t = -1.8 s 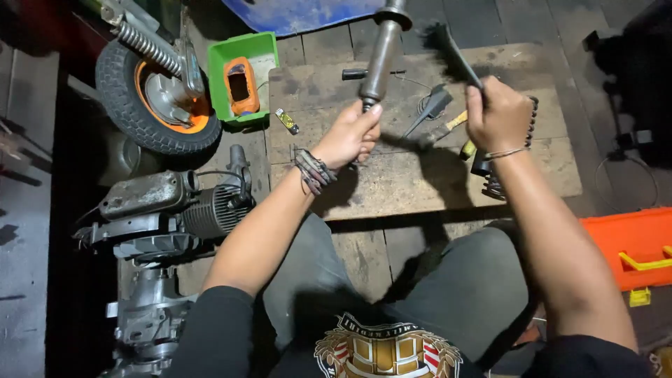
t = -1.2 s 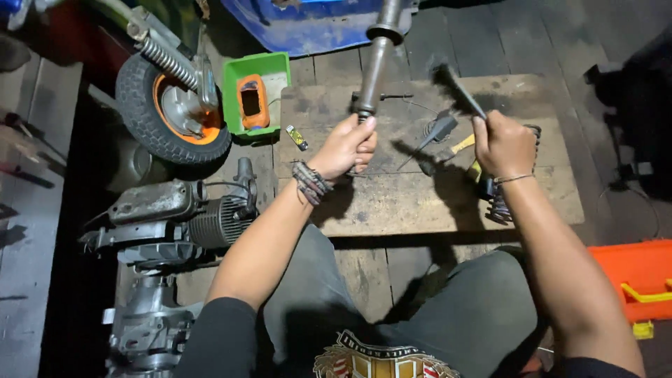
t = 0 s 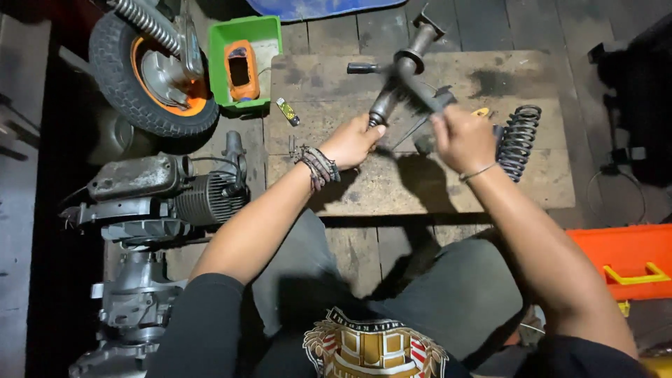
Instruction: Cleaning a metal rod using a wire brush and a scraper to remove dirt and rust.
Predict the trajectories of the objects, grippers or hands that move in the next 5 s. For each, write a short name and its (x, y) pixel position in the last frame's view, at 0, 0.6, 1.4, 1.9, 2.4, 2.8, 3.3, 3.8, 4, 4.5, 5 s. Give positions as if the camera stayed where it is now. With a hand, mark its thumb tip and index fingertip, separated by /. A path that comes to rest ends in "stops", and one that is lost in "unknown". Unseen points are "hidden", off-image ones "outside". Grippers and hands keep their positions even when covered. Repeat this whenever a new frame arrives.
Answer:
metal shock absorber rod: (394, 89) (387, 96) (384, 110) (385, 114) (389, 120) (385, 123) (389, 120) (386, 126) (388, 126) (390, 137) (382, 130)
wire brush: (418, 92) (424, 78) (415, 90) (452, 68) (390, 113) (396, 113) (394, 115) (413, 107) (408, 108) (413, 97) (405, 107)
left hand: (385, 131)/(377, 138) (377, 138)/(363, 136) (364, 142)/(351, 140) (358, 144)/(347, 146) (363, 142)/(349, 149) (365, 142)/(350, 147) (359, 141)/(348, 153) (362, 147)/(350, 156) (367, 149)/(353, 152) (369, 151)/(358, 145) (360, 146)/(346, 154)
right hand: (434, 121)/(446, 130) (432, 113)/(444, 125) (424, 124)/(434, 132) (450, 100)/(451, 112) (405, 137)/(408, 147) (413, 143)/(419, 152) (408, 146)/(415, 158) (420, 134)/(429, 145) (421, 134)/(427, 142) (427, 124)/(433, 133) (420, 130)/(426, 135)

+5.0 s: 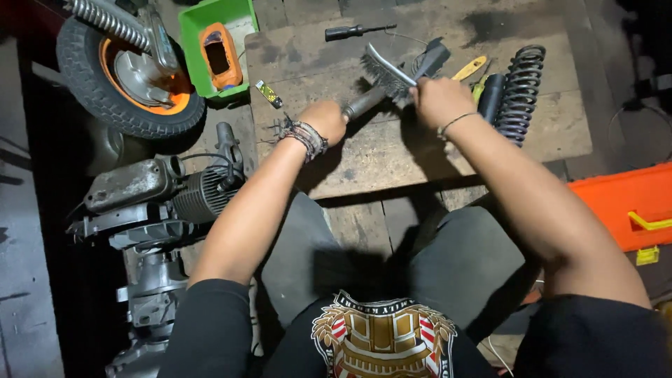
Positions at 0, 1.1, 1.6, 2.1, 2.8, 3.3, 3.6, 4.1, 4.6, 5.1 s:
metal shock absorber rod: (369, 101) (369, 105) (368, 103) (370, 107) (366, 108) (355, 81) (358, 59) (311, 20) (336, 22) (370, 41)
wire brush: (392, 71) (395, 79) (381, 85) (374, 96) (390, 73) (460, 20) (421, 20) (429, 30) (400, 46) (368, 32)
left hand: (347, 122)/(335, 132) (350, 127)/(338, 138) (349, 123)/(337, 133) (349, 130)/(341, 137) (344, 134)/(335, 136) (328, 105)/(321, 119) (341, 92)/(351, 96) (308, 68)/(318, 80) (330, 72)/(338, 81) (357, 85)/(365, 97)
right hand: (410, 94)/(418, 99) (414, 99)/(426, 106) (401, 107)/(411, 116) (395, 117)/(407, 127) (410, 100)/(414, 117) (470, 50)/(469, 72) (429, 46)/(429, 69) (445, 60)/(456, 76) (422, 77)/(436, 84) (389, 68)/(401, 79)

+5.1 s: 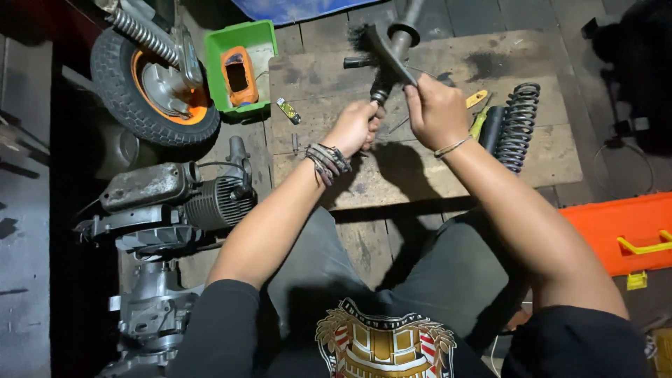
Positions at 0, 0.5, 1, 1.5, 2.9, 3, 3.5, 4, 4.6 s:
metal shock absorber rod: (391, 65) (376, 49) (365, 42) (388, 69) (369, 51) (370, 47) (375, 49) (401, 86) (415, 78)
wire brush: (391, 57) (447, 44) (446, 96) (425, 58) (435, 61) (435, 61) (454, 65) (439, 55) (472, 29)
left hand: (376, 103)/(382, 114) (364, 93)/(370, 105) (347, 89)/(355, 99) (370, 107)/(375, 118) (354, 95)/(361, 104) (356, 92)/(360, 100) (355, 96)/(361, 106) (382, 119)/(385, 127) (382, 116)/(374, 109)
right hand: (408, 89)/(417, 100) (464, 73)/(461, 86) (469, 108)/(482, 114) (445, 83)/(454, 88) (456, 88)/(468, 91) (455, 89)/(467, 95) (474, 90)/(487, 94) (464, 79)/(473, 85) (477, 65)/(469, 79)

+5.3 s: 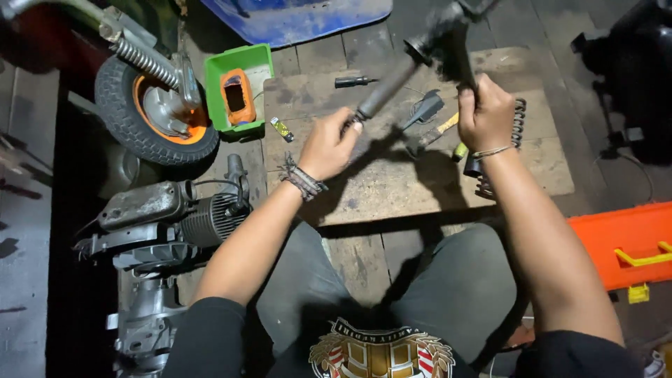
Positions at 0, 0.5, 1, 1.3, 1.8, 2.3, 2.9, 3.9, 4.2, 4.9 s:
metal shock absorber rod: (392, 83) (371, 63) (377, 64) (385, 77) (370, 81) (374, 70) (377, 97) (356, 79) (381, 94) (379, 97)
wire brush: (460, 55) (477, 52) (462, 96) (493, 50) (462, 79) (447, 77) (449, 49) (439, 85) (442, 54) (445, 47)
left hand: (357, 128)/(357, 126) (349, 115)/(359, 117) (351, 115)/(361, 118) (359, 121)/(365, 127) (346, 124)/(341, 125) (354, 120)/(350, 113) (348, 129)/(346, 120) (331, 119)/(322, 120) (351, 128)/(343, 126) (352, 137)/(350, 137)
right hand: (466, 87)/(463, 97) (485, 82)/(488, 95) (483, 119)/(493, 118) (499, 84)/(493, 95) (477, 103)/(488, 114) (466, 104)/(478, 109) (461, 85)/(458, 89) (457, 109)/(466, 104) (455, 86)/(459, 96) (456, 79)/(456, 88)

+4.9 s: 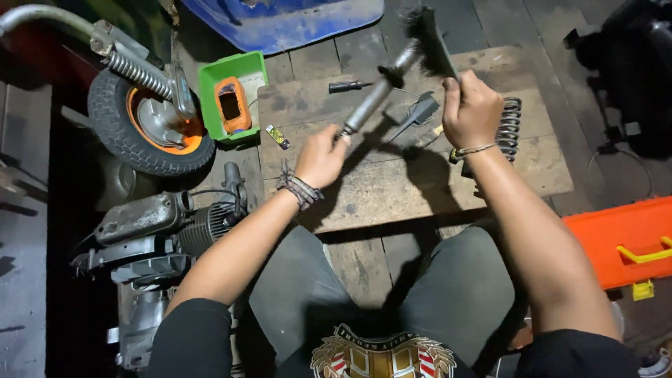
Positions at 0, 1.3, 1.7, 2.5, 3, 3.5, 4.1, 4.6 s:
metal shock absorber rod: (373, 101) (372, 110) (367, 114) (372, 115) (373, 112) (373, 115) stops
wire brush: (438, 49) (437, 62) (428, 76) (439, 76) (434, 77) (422, 85) (425, 89) (415, 84)
left hand: (347, 142)/(345, 142) (349, 150)/(347, 159) (345, 148)/(335, 152) (338, 144)/(328, 141) (339, 137)/(328, 136) (335, 131)/(329, 136) (333, 135)/(327, 135) (337, 140)/(324, 136)
right hand: (450, 81)/(450, 90) (451, 93)/(463, 101) (438, 110)/(450, 120) (451, 107)/(463, 120) (446, 118)/(451, 127) (436, 120)/(443, 139) (437, 124)/(445, 139) (427, 118)/(435, 130)

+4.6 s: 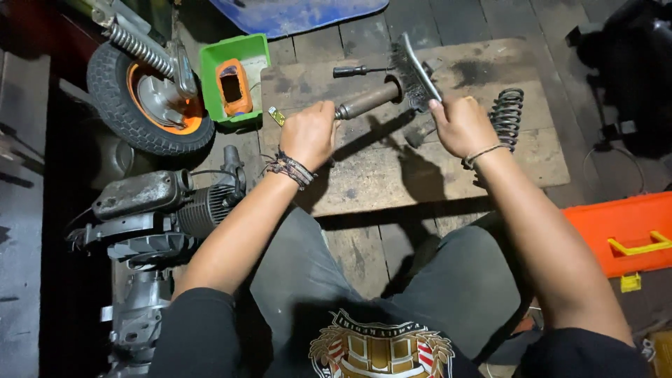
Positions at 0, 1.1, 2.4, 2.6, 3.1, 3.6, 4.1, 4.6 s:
metal shock absorber rod: (372, 100) (380, 101) (370, 119) (371, 121) (374, 127) (372, 129) (373, 130) (377, 134)
wire brush: (419, 71) (437, 53) (412, 92) (418, 95) (421, 102) (419, 102) (423, 104) (426, 109)
left hand: (340, 125)/(327, 120) (357, 129)/(358, 143) (348, 140)/(339, 138) (345, 142)/(336, 140) (346, 145)/(340, 141) stops
right hand: (429, 105)/(437, 118) (444, 90)/(457, 99) (432, 117)/(437, 132) (433, 120)/(440, 130) (436, 121)/(444, 129) (440, 126)/(447, 132) (438, 125)/(450, 133) (443, 132)/(452, 137)

